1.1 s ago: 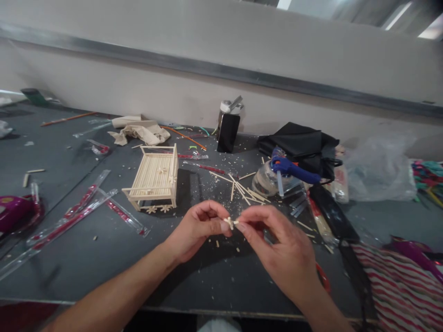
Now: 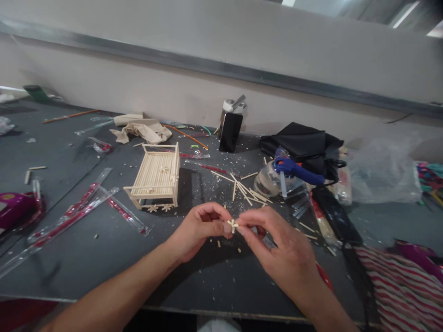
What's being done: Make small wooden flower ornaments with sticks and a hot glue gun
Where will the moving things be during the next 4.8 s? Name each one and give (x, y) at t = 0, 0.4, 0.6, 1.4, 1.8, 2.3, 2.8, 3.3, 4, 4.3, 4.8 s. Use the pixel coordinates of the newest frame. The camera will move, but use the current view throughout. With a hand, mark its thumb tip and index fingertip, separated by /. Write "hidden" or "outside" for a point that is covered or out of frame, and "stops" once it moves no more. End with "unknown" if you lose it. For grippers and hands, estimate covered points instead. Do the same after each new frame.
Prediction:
small wooden stick flower: (233, 225) (233, 226) (233, 226) (222, 207) (224, 209) (225, 210) (228, 214) (229, 218) (231, 218) (245, 230) (279, 293)
short wooden stick piece: hidden hidden hidden hidden hidden (246, 219) (237, 218) (234, 218) hidden hidden hidden
left hand: (234, 229)/(230, 222) (235, 232)/(231, 223) (236, 233)/(230, 224) (224, 211)/(220, 204) (225, 212)/(221, 205) (226, 214)/(225, 205) (229, 217)/(228, 209) (231, 221)/(229, 211) (232, 221)/(229, 213) (247, 238)/(240, 228) (286, 312)/(273, 295)
right hand: (244, 224)/(240, 223) (244, 226)/(241, 225) (242, 225)/(239, 224) (231, 220)/(224, 222) (235, 219)/(231, 222) (247, 218)/(243, 215) (236, 219)/(239, 216) (232, 217)/(235, 217) (236, 221)/(237, 210) (249, 242)/(249, 231) (289, 301)/(283, 302)

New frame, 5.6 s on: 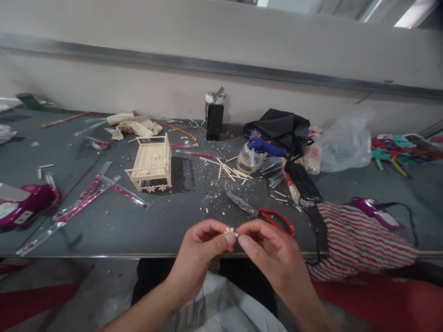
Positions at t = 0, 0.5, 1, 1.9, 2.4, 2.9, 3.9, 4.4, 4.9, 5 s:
small wooden stick flower: (231, 232) (234, 239) (233, 238) (232, 234) (238, 230) (238, 226) (211, 191) (207, 172) (203, 170) (203, 170)
blue hot glue gun: (264, 147) (264, 147) (264, 147) (264, 147) (264, 147) (264, 147) (264, 147) (264, 147) (277, 150) (268, 169)
left hand: (236, 235)/(231, 236) (242, 245)/(235, 244) (241, 244)/(235, 243) (235, 240)/(231, 238) (227, 222)/(236, 231) (238, 220)/(234, 229) (208, 187)/(207, 195) (204, 170)/(204, 177) (200, 168)/(200, 176) (200, 168)/(200, 176)
right hand: (240, 235)/(237, 240) (240, 236)/(238, 246) (240, 234)/(239, 246) (244, 235)/(240, 240) (245, 232)/(244, 242) (244, 226)/(243, 235) (271, 207)/(269, 208) (268, 155)/(270, 130) (269, 158)/(262, 159) (262, 174)/(250, 181)

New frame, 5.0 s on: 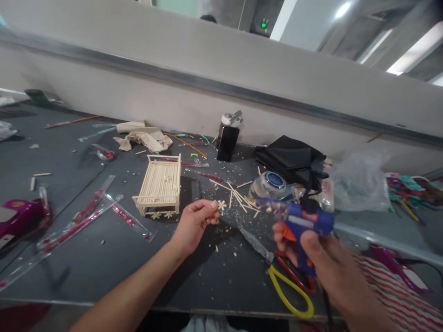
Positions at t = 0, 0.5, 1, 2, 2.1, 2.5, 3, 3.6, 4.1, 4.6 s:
small wooden stick flower: (221, 205) (224, 208) (224, 208) (224, 209) (224, 209) (224, 209) (225, 208) (228, 210) (231, 216) (234, 218)
blue hot glue gun: (303, 221) (277, 232) (276, 230) (275, 229) (276, 229) (276, 231) (277, 236) (313, 253) (292, 245) (286, 244)
left hand: (218, 203)/(217, 210) (221, 205)/(220, 212) (223, 206)/(221, 213) (223, 207)/(221, 214) (223, 207)/(221, 214) (223, 206)/(222, 213) (222, 206)/(222, 213) (225, 210)/(225, 211) (230, 218)/(227, 214) (230, 222)/(229, 219)
right hand: (298, 228)/(276, 228) (272, 244)/(259, 241) (268, 245)/(256, 241) (267, 242)/(257, 241) (268, 242)/(257, 240) (267, 245)/(257, 243) (270, 246)/(260, 247) (302, 263)/(277, 257) (285, 253)/(271, 252) (281, 254)/(271, 253)

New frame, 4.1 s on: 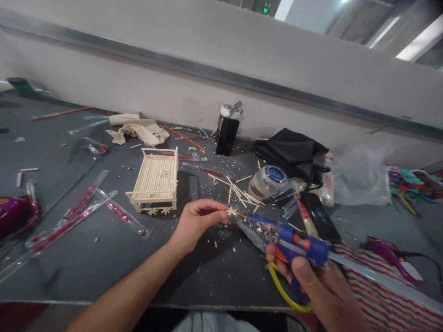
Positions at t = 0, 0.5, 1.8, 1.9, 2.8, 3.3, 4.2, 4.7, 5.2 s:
small wooden stick flower: (230, 212) (233, 214) (234, 215) (234, 215) (230, 211) (227, 208) (245, 249) (241, 264) (233, 258)
blue hot glue gun: (294, 243) (287, 241) (286, 242) (286, 242) (299, 250) (289, 176) (288, 181) stops
left hand: (229, 215)/(226, 210) (229, 218)/(228, 215) (229, 219)/(229, 218) (230, 219)/(230, 218) (228, 216)/(224, 212) (225, 212)/(221, 208) (237, 255)/(235, 254) (236, 274)/(236, 273) (230, 267)/(228, 265)
right hand: (287, 251)/(271, 248) (282, 251)/(271, 249) (282, 251)/(271, 253) (280, 252)/(271, 255) (281, 260)/(294, 245) (281, 180)/(288, 170) (263, 263)/(250, 251) (253, 268)/(251, 272) (236, 269)/(234, 264)

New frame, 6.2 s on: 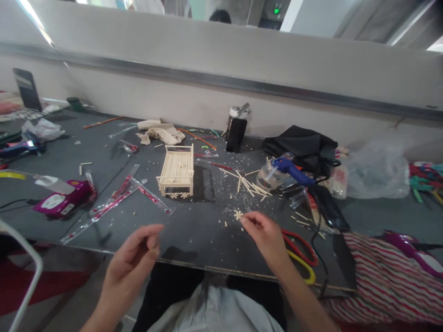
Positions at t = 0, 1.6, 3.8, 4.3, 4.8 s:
small wooden stick flower: (238, 215) (240, 182) (244, 183) stops
right hand: (241, 216)/(241, 221) (244, 185)/(244, 187) (246, 184)/(249, 181) (245, 187)/(249, 182) (237, 231)/(230, 228)

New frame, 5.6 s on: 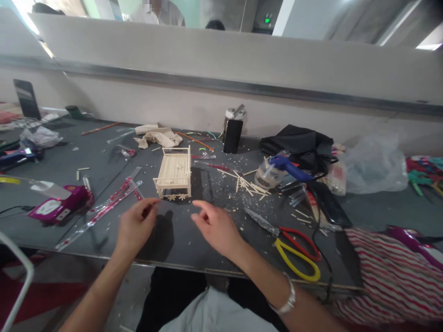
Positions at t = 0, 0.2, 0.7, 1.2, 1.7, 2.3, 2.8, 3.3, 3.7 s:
small wooden stick flower: (183, 196) (182, 197) (189, 216) (210, 250) (219, 260) (210, 245) (228, 260) (238, 245) (234, 235)
left hand: (157, 206)/(159, 203) (166, 204)/(166, 196) (183, 217)/(185, 211) (208, 251)/(212, 254) (216, 259)/(216, 262) (207, 243)/(208, 247) (225, 256)/(222, 264) (199, 245)/(195, 270) (219, 248)/(214, 264)
right hand: (196, 213)/(194, 207) (183, 201)/(183, 196) (191, 214)/(190, 215) (212, 246)/(213, 256) (220, 247)/(225, 258) unknown

